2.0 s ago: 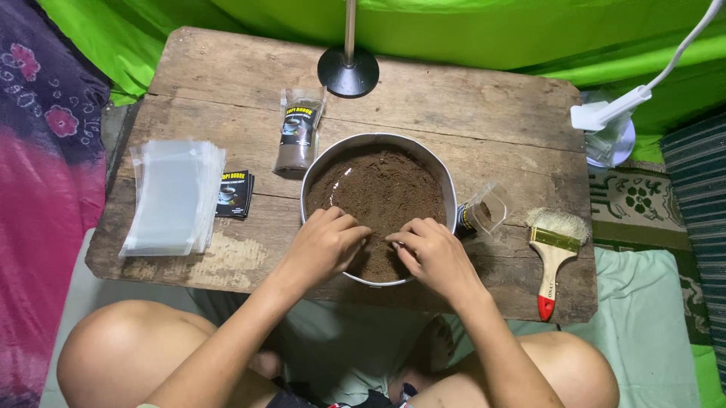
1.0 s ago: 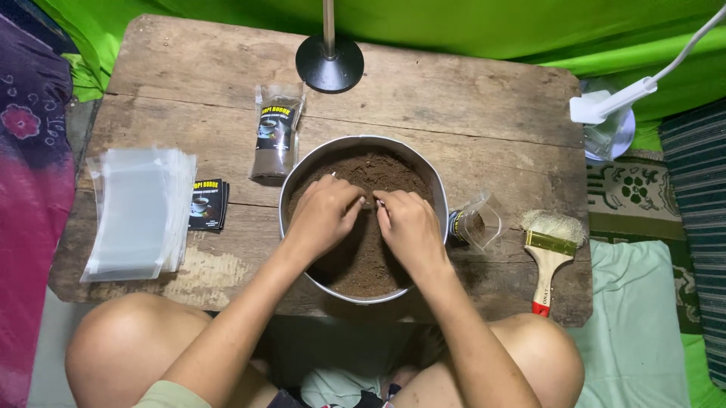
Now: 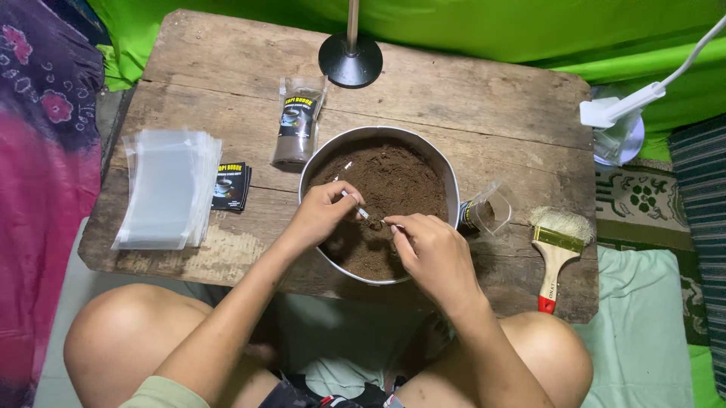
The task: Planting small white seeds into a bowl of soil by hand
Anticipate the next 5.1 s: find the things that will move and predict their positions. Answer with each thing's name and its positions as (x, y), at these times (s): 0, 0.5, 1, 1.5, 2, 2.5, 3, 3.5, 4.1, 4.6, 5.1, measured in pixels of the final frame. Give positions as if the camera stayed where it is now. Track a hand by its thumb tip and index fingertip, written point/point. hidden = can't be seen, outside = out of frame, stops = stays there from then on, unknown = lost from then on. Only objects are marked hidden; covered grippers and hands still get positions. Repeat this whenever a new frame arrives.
small metal spoon: (361, 211) (362, 212) (362, 211) (361, 211) (362, 214) (360, 210) (361, 210) (362, 212) (363, 213) (370, 189) (447, 198)
small metal spoon: (390, 226) (385, 222) (380, 221) (384, 227) (385, 222) (390, 218) (392, 225) (390, 223) (401, 219) (406, 231) (406, 231)
open clear pouch with black label: (484, 213) (484, 213) (484, 213) (484, 213) (484, 213) (484, 213) (484, 213) (484, 213) (484, 213) (484, 213) (458, 215)
left hand: (357, 197)/(365, 200) (359, 197)/(364, 201) (358, 198)/(363, 200) (356, 197)/(362, 198) (358, 199)/(363, 202) (355, 195)/(360, 199) (356, 196)/(361, 199) (358, 199)/(363, 202) (359, 198)/(363, 202) (361, 175)/(371, 179) (437, 187)/(445, 182)
right hand: (395, 230)/(388, 222) (391, 228)/(382, 220) (382, 224)/(371, 215) (392, 230)/(381, 223) (396, 227)/(381, 219) (398, 224)/(384, 216) (402, 228)/(387, 223) (400, 226)/(385, 222) (405, 222)/(397, 214) (473, 242)/(577, 217) (436, 220)/(458, 181)

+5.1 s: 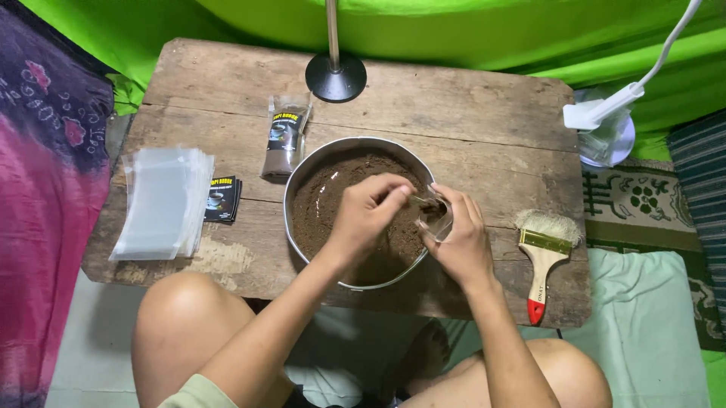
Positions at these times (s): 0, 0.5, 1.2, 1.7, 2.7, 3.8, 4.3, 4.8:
small metal spoon: (417, 199) (382, 189) (335, 217) (337, 218) (341, 221) (327, 215) (359, 186) (428, 210)
small metal spoon: (387, 238) (387, 238) (387, 238) (387, 238) (360, 226) (374, 230) (377, 236) (377, 236)
open clear pouch with black label: (436, 218) (475, 218) (462, 218) (460, 217) (460, 217) (460, 217) (460, 217) (437, 222)
left hand: (407, 190)/(415, 184) (370, 179)/(381, 178) (334, 218)/(336, 213) (347, 238)/(340, 236) (334, 204)/(343, 208) (319, 199)/(329, 203) (348, 170)/(357, 173) (413, 216)/(425, 208)
right hand: (414, 223)/(433, 184) (452, 220)/(492, 181) (434, 235)/(485, 183) (382, 247)/(376, 226) (367, 234)/(359, 230) (378, 234)/(370, 215) (453, 231)/(547, 194) (418, 230)/(426, 189)

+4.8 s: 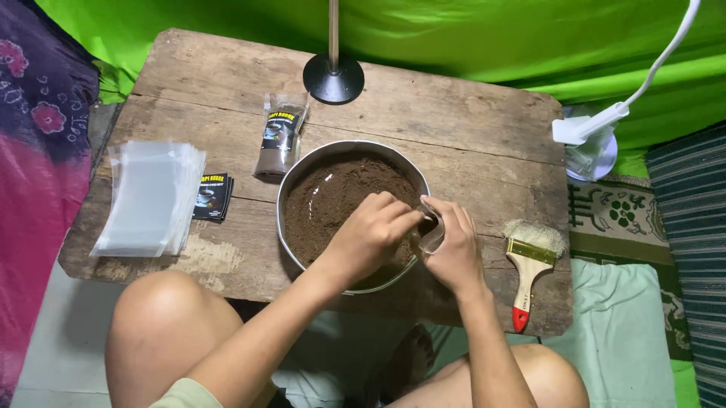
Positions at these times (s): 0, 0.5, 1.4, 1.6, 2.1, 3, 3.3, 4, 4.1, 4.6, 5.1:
small metal spoon: (424, 219) (374, 190) (346, 251) (339, 232) (342, 219) (345, 227) (337, 225) stops
small metal spoon: (371, 241) (371, 241) (371, 241) (371, 241) (367, 230) (365, 231) (362, 231) (363, 236) (361, 238) (357, 232) (355, 229)
open clear pouch with black label: (431, 230) (454, 225) stops
left hand: (409, 223)/(422, 216) (354, 186)/(369, 185) (338, 257)/(336, 252) (331, 237)/(333, 231) (340, 211)/(339, 213) (339, 216)/(346, 215) (329, 213)/(338, 211) (325, 222)/(336, 220) (325, 223)/(336, 221) (325, 215)/(336, 212) (325, 216)/(337, 213)
right hand: (412, 237)/(422, 197) (427, 234)/(470, 189) (422, 276)/(439, 262) (377, 255)/(373, 229) (368, 232)/(365, 226) (371, 233)/(361, 228) (369, 233)/(360, 228) (376, 235)/(366, 231) (372, 237)/(362, 233) (371, 227)/(361, 225) (367, 225)/(357, 222)

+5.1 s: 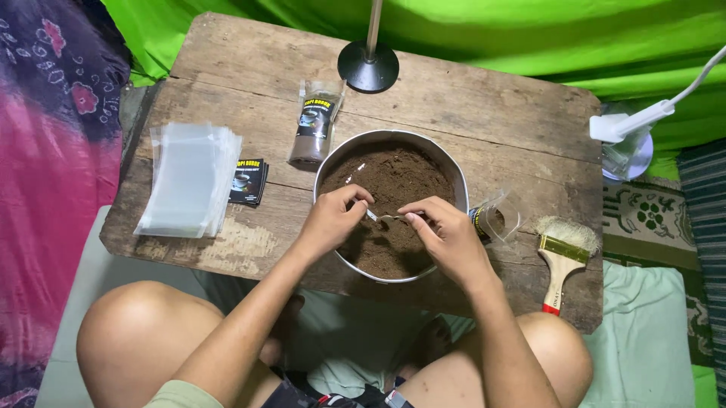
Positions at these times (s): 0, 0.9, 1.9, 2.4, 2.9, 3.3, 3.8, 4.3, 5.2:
small metal spoon: (371, 214) (371, 212) (410, 204) (434, 198) (407, 199) (390, 199) (371, 199) hidden hidden
small metal spoon: (396, 218) (404, 220) (406, 218) (407, 217) (407, 217) (407, 217) (402, 210) (396, 182) (390, 213)
open clear pouch with black label: (495, 219) (495, 219) (474, 222) (496, 219) stops
left hand: (363, 203)/(375, 201) (362, 203)/(373, 200) (475, 208)/(480, 208) (418, 189)/(433, 186) (355, 227)/(364, 222) (365, 255)/(374, 244) (368, 204)/(370, 198) (380, 181)/(383, 176) (372, 215)/(369, 210)
right hand: (409, 214)/(398, 210) (403, 229)/(408, 197) (447, 228)/(477, 189) (471, 222)/(521, 186) (477, 239)/(548, 198) (410, 267)/(404, 251) (402, 210)/(397, 204) (400, 195)/(393, 188) (394, 218)/(392, 212)

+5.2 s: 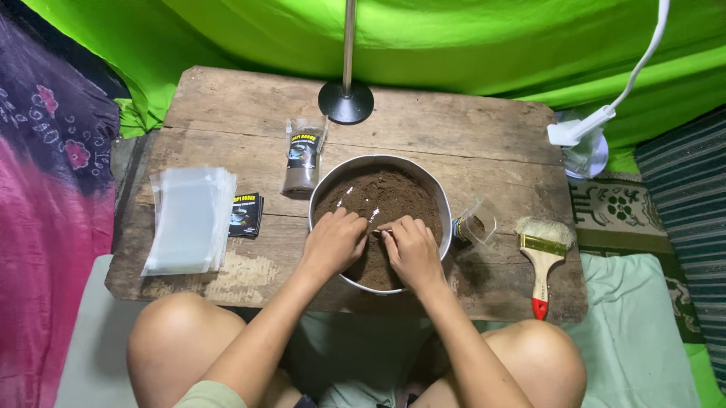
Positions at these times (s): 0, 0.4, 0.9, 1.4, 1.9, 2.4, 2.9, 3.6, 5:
small metal spoon: hidden hidden hidden hidden (376, 208) (371, 203) (365, 229) (363, 219) (363, 214)
small metal spoon: (381, 231) (382, 235) (389, 236) (393, 215) (398, 196) (386, 208) (394, 225) (400, 226) (391, 211)
left hand: (365, 235)/(362, 231) (365, 231)/(356, 233) (364, 235)/(359, 233) (357, 228)/(355, 226) (371, 197)/(369, 197) (369, 218)/(363, 220) (366, 229)/(366, 229) (358, 213)/(364, 210) (359, 205)/(367, 203)
right hand: (385, 235)/(383, 230) (385, 237)/(380, 231) (393, 240)/(387, 233) (392, 228)/(385, 219) (401, 203)/(392, 192) (389, 217)/(387, 217) (396, 226)/(394, 225) (404, 228)/(396, 223) (400, 212)/(388, 210)

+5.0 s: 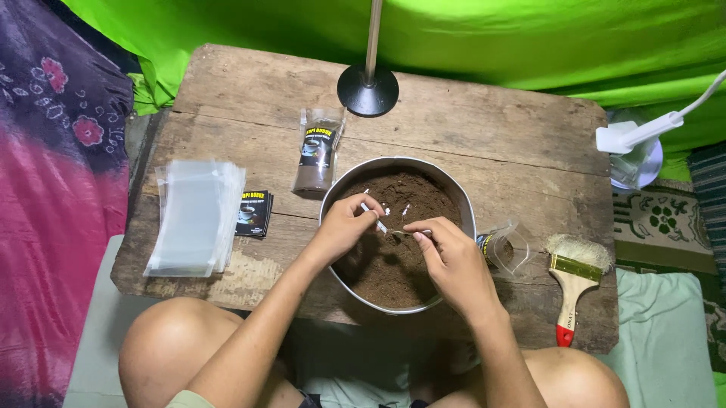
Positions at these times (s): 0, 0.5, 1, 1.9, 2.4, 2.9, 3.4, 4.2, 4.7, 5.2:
small metal spoon: (378, 223) (370, 216) (389, 232) (381, 230) (371, 193) (418, 202) (486, 241) hidden hidden hidden
small metal spoon: (408, 232) (420, 228) (410, 229) (410, 246) (416, 246) stops
open clear pouch with black label: (503, 248) (503, 248) (503, 248) (503, 248) (503, 248) (503, 248) (484, 247) (499, 239) (507, 248) (507, 248)
left hand: (374, 214)/(382, 211) (366, 206)/(374, 204) (390, 234)/(386, 236) (378, 218)/(384, 218) (365, 184)/(373, 184) (410, 192)/(418, 192) (480, 246)/(492, 235) (381, 255)/(389, 250) (356, 273)/(360, 270) (372, 271)/(374, 270)
right hand: (419, 233)/(405, 229) (427, 230)/(417, 225) (413, 229)/(406, 225) (419, 249)/(405, 244) (417, 248)/(413, 240) (487, 261)/(582, 245) (463, 257)/(488, 214) (473, 244)/(510, 209) (505, 281)/(580, 264) (420, 268)/(423, 229)

